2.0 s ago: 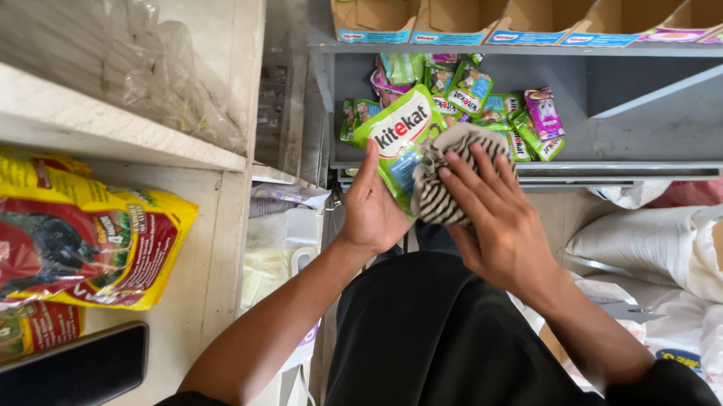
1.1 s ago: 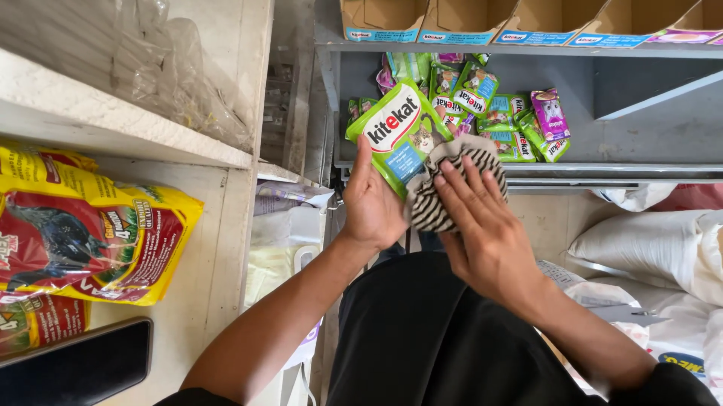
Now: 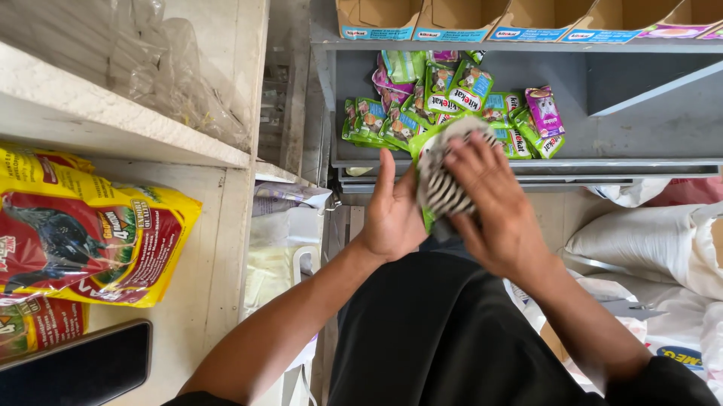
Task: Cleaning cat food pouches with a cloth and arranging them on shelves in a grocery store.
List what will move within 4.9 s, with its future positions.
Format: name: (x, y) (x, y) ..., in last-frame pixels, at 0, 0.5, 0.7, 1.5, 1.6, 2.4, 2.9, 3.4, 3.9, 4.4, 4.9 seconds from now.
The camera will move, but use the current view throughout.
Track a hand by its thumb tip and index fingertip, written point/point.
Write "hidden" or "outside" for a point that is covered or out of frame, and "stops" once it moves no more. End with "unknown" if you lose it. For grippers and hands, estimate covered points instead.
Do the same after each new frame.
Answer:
green Kitekat cat food pouch: (427, 152) (454, 135) (440, 139) (474, 177) (475, 181) (439, 161) (462, 132) (426, 145) (426, 148) (445, 129) (420, 146)
striped cleaning cloth: (454, 171) (443, 195) (457, 179) (502, 216) (516, 220) (471, 187) (445, 193) (458, 167) (445, 178) (441, 186) (448, 168)
left hand: (385, 154)/(455, 147) (388, 159)/(454, 156) (384, 156)/(460, 151) (454, 181)/(458, 135) (451, 185)/(459, 148) (397, 167)/(473, 161) (390, 159)/(457, 156) (380, 158)/(449, 147) (382, 160)/(453, 152) (378, 158)/(447, 151) (373, 158)/(439, 146)
right hand: (450, 216)/(443, 163) (433, 237)/(425, 181) (442, 229)/(444, 169) (482, 223)/(487, 190) (493, 225)/(501, 221) (464, 225)/(466, 172) (440, 240)/(432, 176) (440, 221)/(446, 156) (436, 229)/(437, 161) (432, 235)/(428, 171) (434, 220)/(436, 158)

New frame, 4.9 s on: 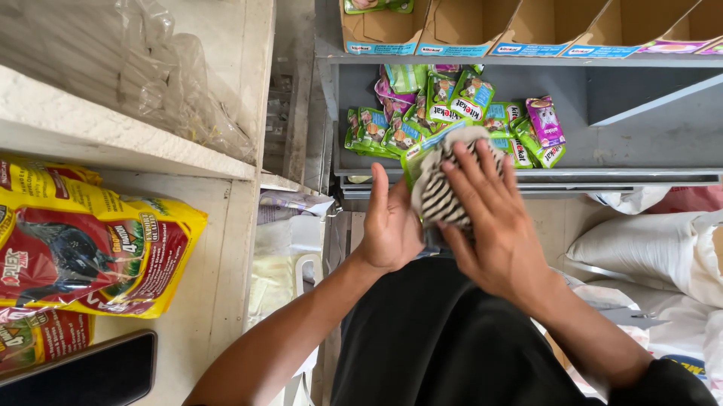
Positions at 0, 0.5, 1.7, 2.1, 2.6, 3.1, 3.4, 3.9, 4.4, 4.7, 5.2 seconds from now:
green Kitekat cat food pouch: (423, 158) (430, 147) (429, 149) (426, 149) (414, 151) (430, 166) (435, 151) (441, 155) (447, 160) (451, 163) (500, 181)
striped cleaning cloth: (452, 180) (444, 194) (451, 188) (449, 198) (457, 201) (528, 168) (449, 187) (456, 186) (456, 181) (462, 210) (552, 211)
left hand: (376, 170)/(441, 157) (365, 163)/(441, 154) (373, 164)/(442, 153) (364, 158)/(432, 144) (369, 149)/(418, 131) (373, 150)/(431, 137) (393, 164)/(458, 166) (396, 167)/(461, 158) (390, 169)/(462, 153) (386, 170)/(448, 125) (437, 185)/(438, 135)
right hand: (438, 231)/(439, 170) (444, 240)/(435, 182) (452, 240)/(438, 182) (442, 248)/(428, 192) (458, 251)/(437, 198) (515, 209)/(514, 156) (451, 231)/(439, 178) (444, 236)/(439, 176) (446, 213)/(448, 156) (425, 230)/(452, 183) (520, 219)/(525, 204)

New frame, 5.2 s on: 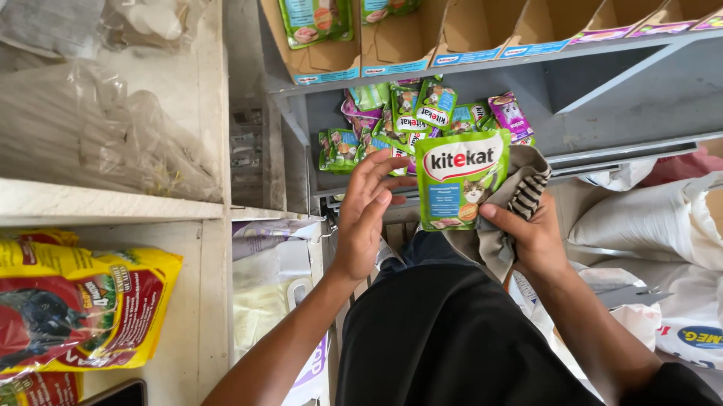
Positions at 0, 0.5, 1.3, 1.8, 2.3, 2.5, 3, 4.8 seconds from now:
green Kitekat cat food pouch: (462, 180) (515, 160) (685, 56) outside outside outside outside hidden
striped cleaning cloth: (514, 203) (562, 197) (628, 124) (567, 97) (549, 99) (549, 101) (562, 95) (562, 105)
left hand: (387, 195)/(386, 148) (396, 196)/(407, 177) (660, 51)/(685, 22) outside outside outside outside unknown
right hand: (485, 214)/(489, 199) (534, 200)/(538, 181) (640, 127)/(620, 127) (562, 117)/(585, 42) (549, 118)/(562, 58) (549, 116)/(564, 62) (558, 108)/(581, 59) (553, 117)/(584, 63)

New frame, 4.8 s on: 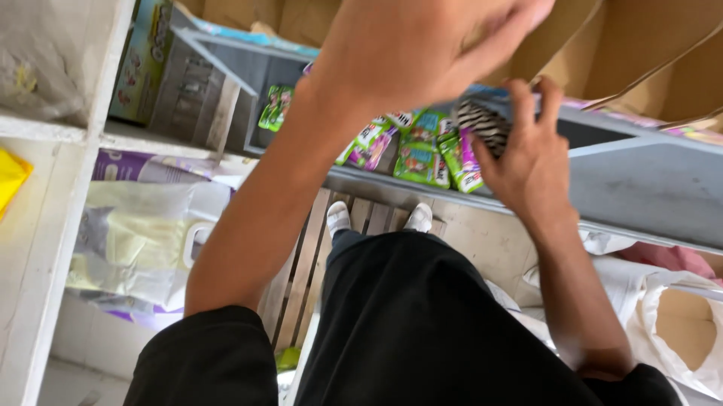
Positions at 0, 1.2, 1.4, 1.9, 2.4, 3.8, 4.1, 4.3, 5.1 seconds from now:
striped cleaning cloth: (483, 124) (518, 295) (507, 272) (475, 216) (437, 190) (227, 127) (212, 139) (212, 148) (226, 151)
purple Whiskas cat food pouch: (467, 152) (468, 140) (452, 164) (420, 158) (357, 168) (242, 112) (236, 112) (275, 107) (279, 100)
right hand: (475, 134)/(513, 83) (529, 287)/(527, 282) (521, 262)/(519, 257) (494, 197)/(478, 201) (469, 171)/(445, 168) (204, 175)/(217, 120) (191, 181)/(204, 127) (188, 189)/(195, 137) (214, 197)/(208, 139)

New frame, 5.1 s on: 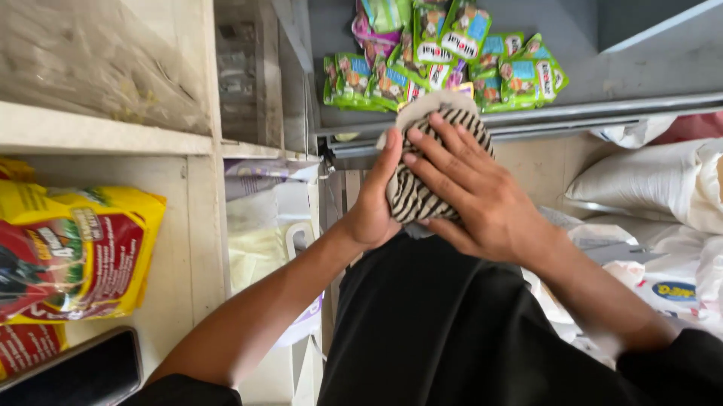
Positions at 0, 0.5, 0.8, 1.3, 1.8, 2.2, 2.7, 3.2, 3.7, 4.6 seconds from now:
striped cleaning cloth: (435, 160) (441, 129) (440, 138) (430, 145) (424, 171) (441, 145) (426, 163) (430, 177) (440, 152) (434, 159)
purple Whiskas cat food pouch: (454, 90) (408, 166) (399, 162) (426, 128) (454, 92) (460, 91) (467, 90) (442, 108) (395, 118) (428, 95)
left hand: (390, 140)/(439, 124) (379, 131)/(441, 109) (370, 133)/(432, 115) (374, 138)/(440, 122) (370, 141)/(437, 128) (369, 142)/(440, 127) (369, 144)/(437, 130) (370, 147)/(433, 132) (374, 143)/(444, 127) (362, 140)/(438, 128)
right hand: (423, 214)/(412, 152) (428, 186)/(428, 123) (425, 194)/(422, 132) (429, 203)/(415, 138) (422, 221)/(408, 154) (429, 203)/(426, 135) (426, 213)/(417, 145) (420, 229)/(411, 161) (426, 207)/(427, 139) (428, 217)/(418, 149)

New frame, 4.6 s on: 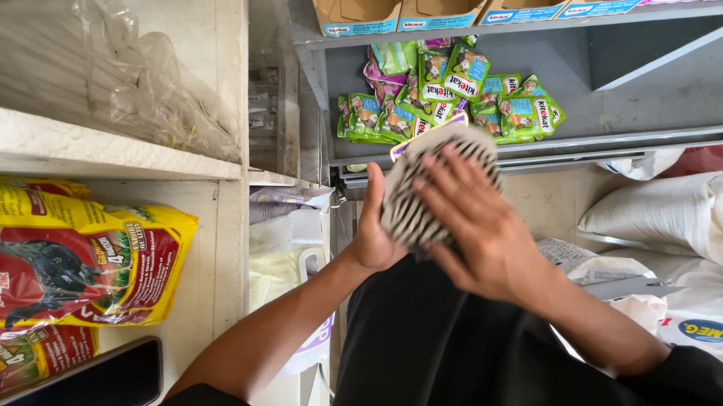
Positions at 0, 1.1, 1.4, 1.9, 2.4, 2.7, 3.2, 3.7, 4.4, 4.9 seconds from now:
striped cleaning cloth: (435, 187) (440, 180) (447, 184) (439, 182) (425, 209) (421, 215) (439, 197) (440, 180) (443, 177) (429, 203)
purple Whiskas cat food pouch: (429, 131) (421, 140) (417, 141) (409, 143) (405, 141) (397, 138) (392, 140) (386, 137) (390, 133) (395, 139)
left hand: (370, 169)/(439, 160) (391, 162)/(434, 153) (390, 162)/(436, 152) (387, 157)/(428, 146) (370, 150)/(408, 138) (350, 142)/(394, 121) (348, 142)/(397, 118) (343, 141)/(393, 118) (351, 139)/(401, 117) (350, 144)/(394, 122)
right hand: (431, 240)/(420, 178) (434, 231)/(429, 175) (440, 237)/(430, 179) (442, 235)/(423, 189) (432, 253)/(411, 203) (426, 262)/(405, 209) (436, 244)/(424, 187) (440, 228)/(425, 177) (437, 232)/(423, 181) (439, 248)/(419, 197)

